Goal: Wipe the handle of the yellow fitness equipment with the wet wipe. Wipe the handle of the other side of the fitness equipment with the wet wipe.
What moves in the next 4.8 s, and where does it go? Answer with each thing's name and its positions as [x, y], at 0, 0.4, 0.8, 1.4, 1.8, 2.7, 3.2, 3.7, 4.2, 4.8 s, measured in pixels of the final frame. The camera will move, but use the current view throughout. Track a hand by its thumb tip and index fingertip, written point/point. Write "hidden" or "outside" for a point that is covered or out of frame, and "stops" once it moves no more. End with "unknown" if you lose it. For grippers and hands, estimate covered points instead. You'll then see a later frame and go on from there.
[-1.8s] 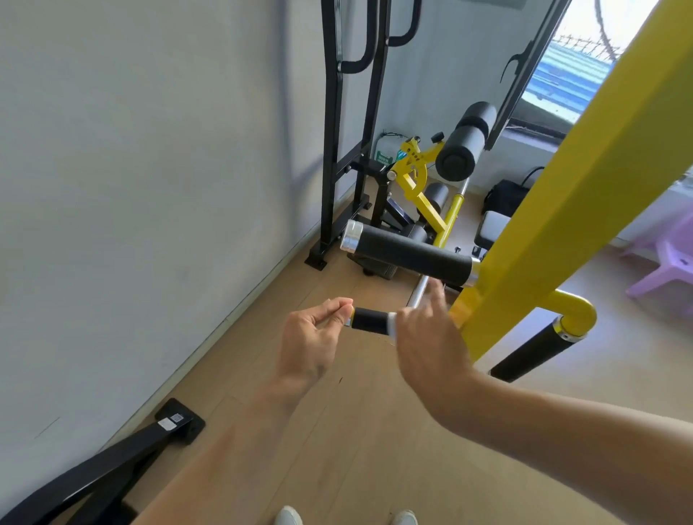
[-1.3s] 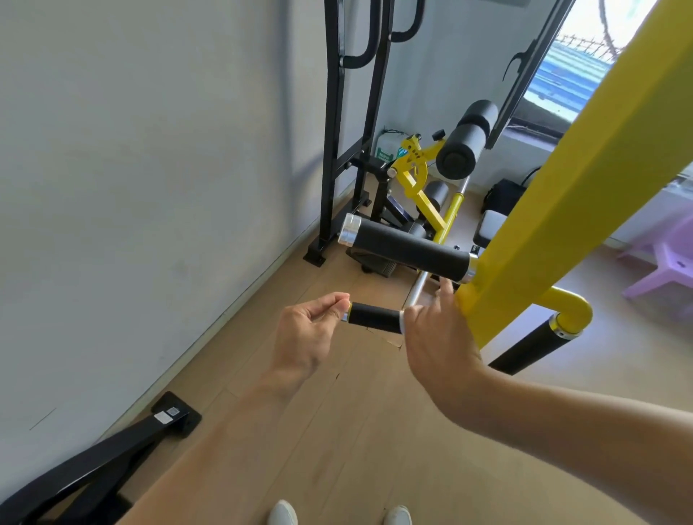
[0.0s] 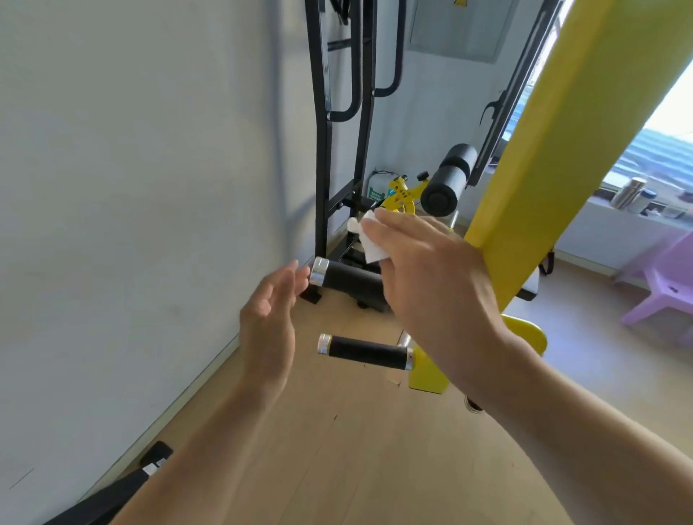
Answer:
white wet wipe: [370, 238] [363, 287] [375, 285] [401, 282] [371, 408] outside hidden hidden hidden hidden
left hand: [296, 269]/[304, 262] [321, 260]/[335, 256] [324, 264]/[334, 258] [316, 262]/[328, 257] [322, 301]/[300, 283] outside unknown
right hand: [383, 260]/[364, 227] [380, 299]/[390, 268] [401, 312]/[410, 298] [429, 311]/[440, 312] [379, 408]/[382, 399] outside unknown

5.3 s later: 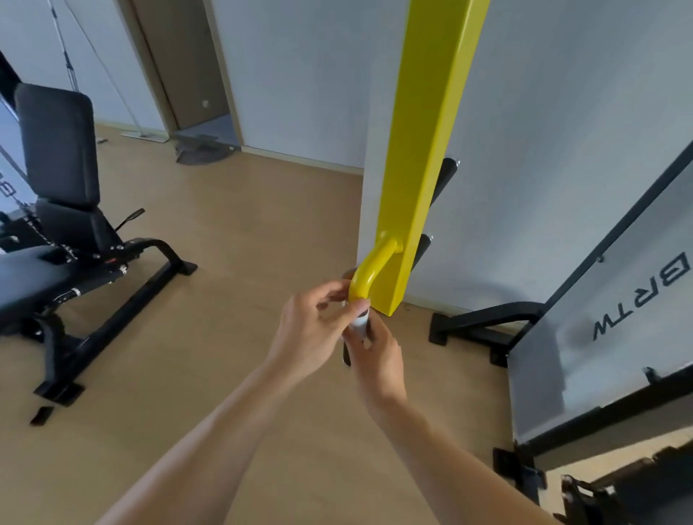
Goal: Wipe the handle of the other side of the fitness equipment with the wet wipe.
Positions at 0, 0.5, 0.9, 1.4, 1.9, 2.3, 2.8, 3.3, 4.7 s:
white wet wipe: [361, 323] [347, 345] [346, 339] [358, 313] [350, 339] [358, 342] [275, 321] [273, 263] [419, 245]
left hand: [366, 301]/[362, 293] [366, 301]/[363, 289] [365, 301]/[363, 289] [363, 299]/[362, 287] [362, 301]/[360, 293] [369, 305]/[365, 292] [262, 295]/[270, 287] [265, 248]/[267, 260] [426, 231]/[434, 238]
right hand: [343, 322]/[345, 325] [342, 344]/[344, 353] [341, 337]/[348, 337] [346, 316]/[353, 302] [336, 337]/[348, 335] [343, 339]/[359, 332] [260, 326]/[275, 321] [294, 262]/[279, 259] [409, 247]/[431, 246]

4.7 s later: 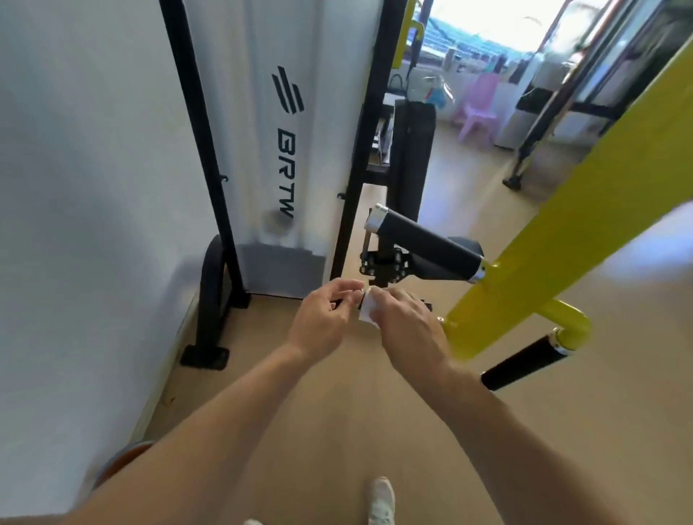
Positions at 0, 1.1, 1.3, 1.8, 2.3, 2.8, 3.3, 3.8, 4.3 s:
white wet wipe: [368, 306] [388, 306] [370, 298] [390, 310] [385, 312] [380, 308] [417, 226] [394, 218] [404, 220]
left hand: [361, 292]/[366, 285] [365, 290]/[368, 282] [364, 289]/[368, 282] [363, 289]/[366, 282] [366, 294]/[368, 288] [359, 297]/[359, 289] [364, 224]/[371, 213] [379, 203]/[390, 202] [385, 195]/[395, 194]
right hand: [374, 318]/[371, 292] [397, 308]/[400, 296] [380, 306]/[382, 294] [402, 310]/[406, 301] [400, 312]/[400, 300] [385, 317]/[383, 307] [417, 235]/[425, 208] [385, 236]/[399, 210] [406, 235]/[422, 224]

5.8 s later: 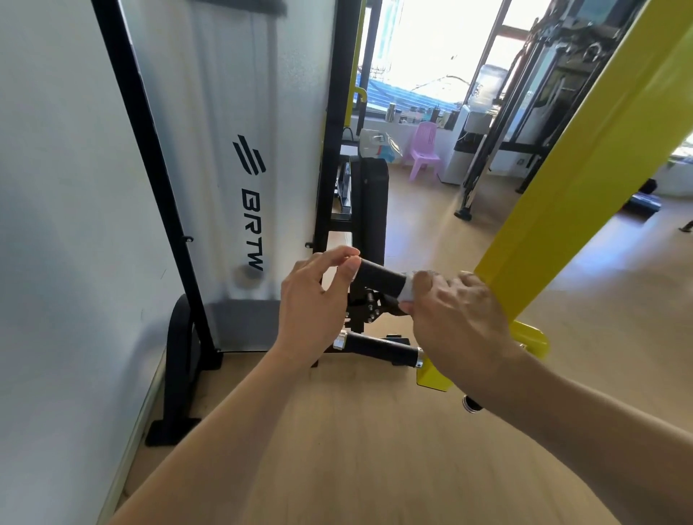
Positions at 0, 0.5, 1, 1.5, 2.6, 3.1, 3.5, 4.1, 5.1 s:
white wet wipe: [407, 289] [384, 272] [401, 298] [386, 325] [359, 292] [371, 289] [367, 280] [413, 304] [353, 281]
left hand: [353, 254]/[361, 250] [354, 259]/[359, 251] [369, 292]/[388, 293] [374, 328]/[352, 320] [347, 270]/[353, 261] [349, 268]/[358, 260] [351, 266]/[361, 261] [350, 268]/[355, 260] [347, 272]/[352, 265]
right hand: [411, 291]/[420, 288] [381, 275]/[373, 265] [375, 274]/[406, 283] [375, 278]/[411, 294] [341, 293]/[369, 272] [372, 300]/[391, 287] [370, 296]/[385, 278] [427, 308]/[438, 293] [355, 296]/[370, 274]

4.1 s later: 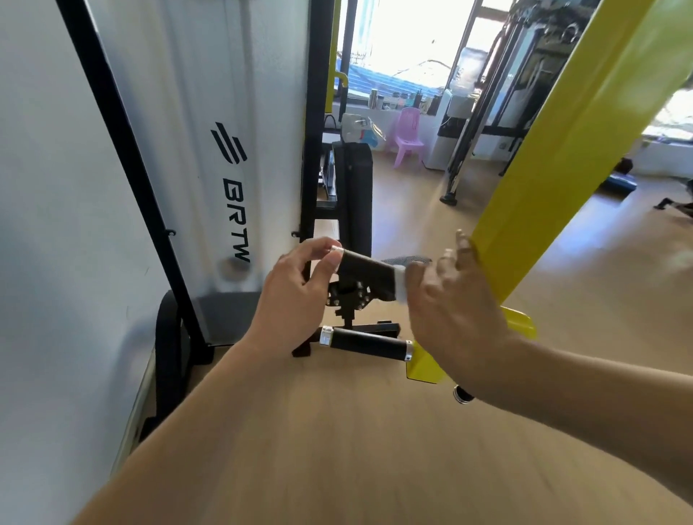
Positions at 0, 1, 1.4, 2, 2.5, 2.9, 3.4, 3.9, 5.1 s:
white wet wipe: [400, 284] [340, 264] [392, 325] [334, 337] [328, 344] [394, 353] [524, 376] [498, 360] [491, 355]
left hand: [335, 250]/[340, 242] [332, 254]/[338, 248] [336, 267]/[341, 262] [327, 327]/[331, 319] [326, 331]/[329, 322] [331, 329]/[336, 327] [470, 358]/[468, 347] [539, 343]/[539, 311] [501, 342]/[515, 305]
right hand: [413, 287]/[423, 272] [342, 279]/[355, 256] [427, 333]/[399, 294] [331, 354]/[335, 314] [333, 345]/[333, 331] [409, 369]/[412, 345] [526, 373]/[514, 378] [492, 362]/[492, 351] [493, 355]/[488, 343]

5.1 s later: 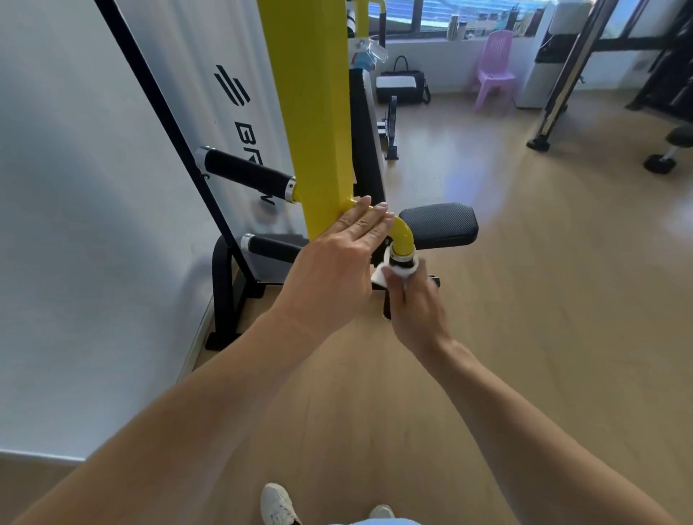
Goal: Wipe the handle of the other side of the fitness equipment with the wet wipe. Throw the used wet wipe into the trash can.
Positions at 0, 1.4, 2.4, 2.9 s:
white wet wipe: [392, 272] [189, 435] [125, 428] [122, 438]
left hand: [367, 247]/[386, 210] [178, 428]/[181, 435] [97, 455]/[99, 450] [107, 459]/[108, 456]
right hand: [388, 270]/[399, 262] [169, 447]/[196, 431] [131, 430]/[129, 428] [138, 440]/[140, 437]

